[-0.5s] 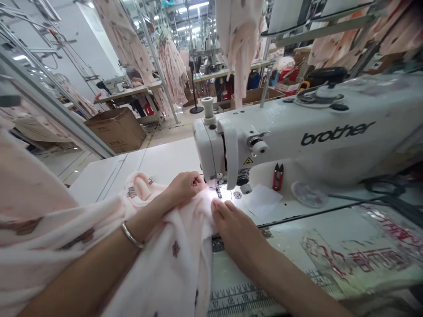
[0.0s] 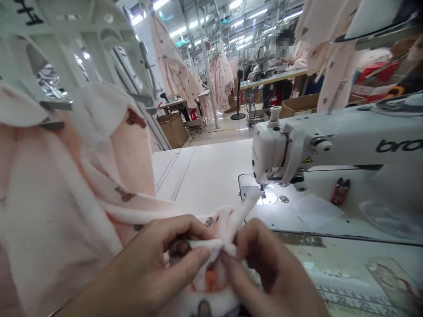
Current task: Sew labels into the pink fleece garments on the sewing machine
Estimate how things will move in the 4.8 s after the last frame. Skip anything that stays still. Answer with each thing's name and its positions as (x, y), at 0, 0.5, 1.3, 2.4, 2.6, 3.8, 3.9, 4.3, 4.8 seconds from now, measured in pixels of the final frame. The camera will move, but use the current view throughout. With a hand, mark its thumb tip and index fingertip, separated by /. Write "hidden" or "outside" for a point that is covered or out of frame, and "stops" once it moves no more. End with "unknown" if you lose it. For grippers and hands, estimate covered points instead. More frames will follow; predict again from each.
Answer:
pink fleece garment with bear print: (126, 225) (132, 251) (200, 226) (215, 207) (217, 210) (206, 217) (206, 218) (204, 213) (195, 215)
left hand: (210, 251)/(214, 246) (210, 204)/(205, 207) (288, 230)/(278, 227) (258, 195)/(254, 197) (258, 194)/(252, 195) unknown
right hand: (226, 257)/(236, 259) (320, 234)/(312, 219) (294, 254)/(291, 262) (278, 197)/(277, 197) (279, 199)/(279, 198) (276, 192)/(277, 195) (274, 190)/(277, 194) (273, 187)/(276, 193) (281, 194)/(281, 201)

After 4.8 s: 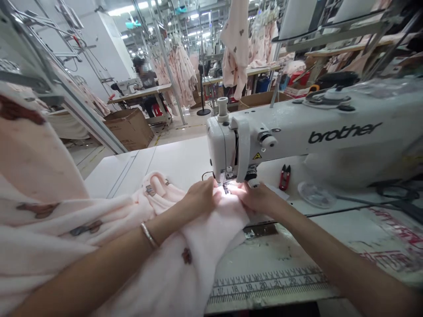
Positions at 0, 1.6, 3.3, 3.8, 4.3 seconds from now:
pink fleece garment with bear print: (149, 238) (60, 306) hidden hidden hidden
left hand: (217, 192)/(216, 192) (216, 287)/(222, 278) unknown
right hand: (240, 192)/(240, 200) (222, 308)/(234, 305) unknown

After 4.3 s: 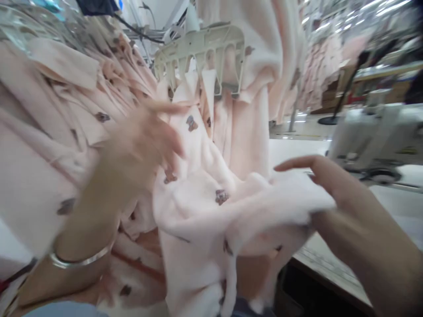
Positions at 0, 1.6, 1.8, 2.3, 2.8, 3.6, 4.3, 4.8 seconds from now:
pink fleece garment with bear print: (215, 211) (271, 162) (263, 176) (269, 172) (272, 171) (270, 170) (262, 166) (261, 168)
left hand: (183, 140)/(185, 110) (316, 204)/(311, 208) (324, 209)/(305, 207) (357, 231)/(352, 223) (357, 217)/(341, 220) (353, 212)/(344, 217) (324, 187)/(314, 188) (326, 185)/(312, 181)

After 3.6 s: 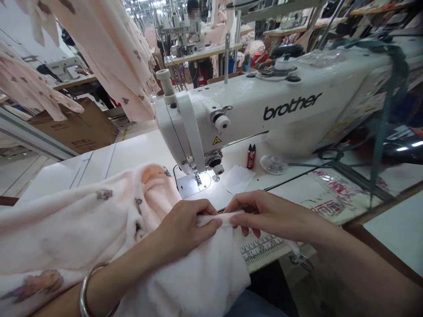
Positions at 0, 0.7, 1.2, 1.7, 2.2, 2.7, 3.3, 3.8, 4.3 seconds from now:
pink fleece garment with bear print: (126, 242) (122, 221) (125, 221) (123, 222) (120, 224) (119, 225) (117, 225) (118, 216) (113, 219)
left hand: (220, 219)/(218, 224) (193, 187)/(189, 194) (194, 183)/(183, 188) (190, 184)/(183, 186) unknown
right hand: (231, 220)/(231, 224) (200, 187)/(216, 183) unknown

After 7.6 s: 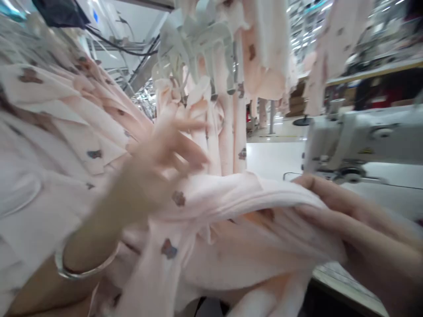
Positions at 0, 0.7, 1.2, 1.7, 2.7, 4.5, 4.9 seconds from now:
pink fleece garment with bear print: (215, 225) (252, 199) (228, 181) (254, 178) (259, 180) (249, 174) (245, 174)
left hand: (203, 156)/(204, 130) (290, 125)/(303, 113) (265, 159)/(264, 163) (297, 203)/(291, 208) (336, 216)/(327, 219) (306, 186)/(297, 188) (307, 183)/(304, 188)
right hand: (304, 203)/(286, 197) (315, 261)/(311, 248) (335, 234)/(323, 227) unknown

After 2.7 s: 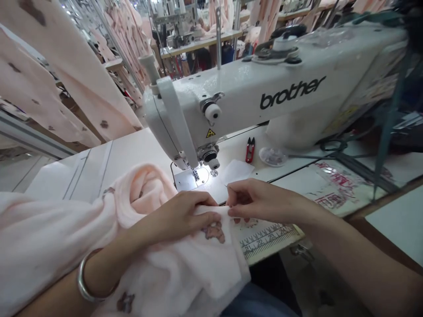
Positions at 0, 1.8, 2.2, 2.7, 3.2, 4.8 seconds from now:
pink fleece garment with bear print: (129, 238) (119, 221) (114, 224) (111, 232) (112, 229) (105, 226)
left hand: (219, 214)/(215, 216) (189, 180)/(184, 188) (189, 177)/(189, 183) (187, 175)/(187, 180) (186, 175)/(188, 181) (183, 170)/(184, 171)
right hand: (230, 214)/(236, 211) (204, 177)/(205, 177) (203, 176)/(206, 174) unknown

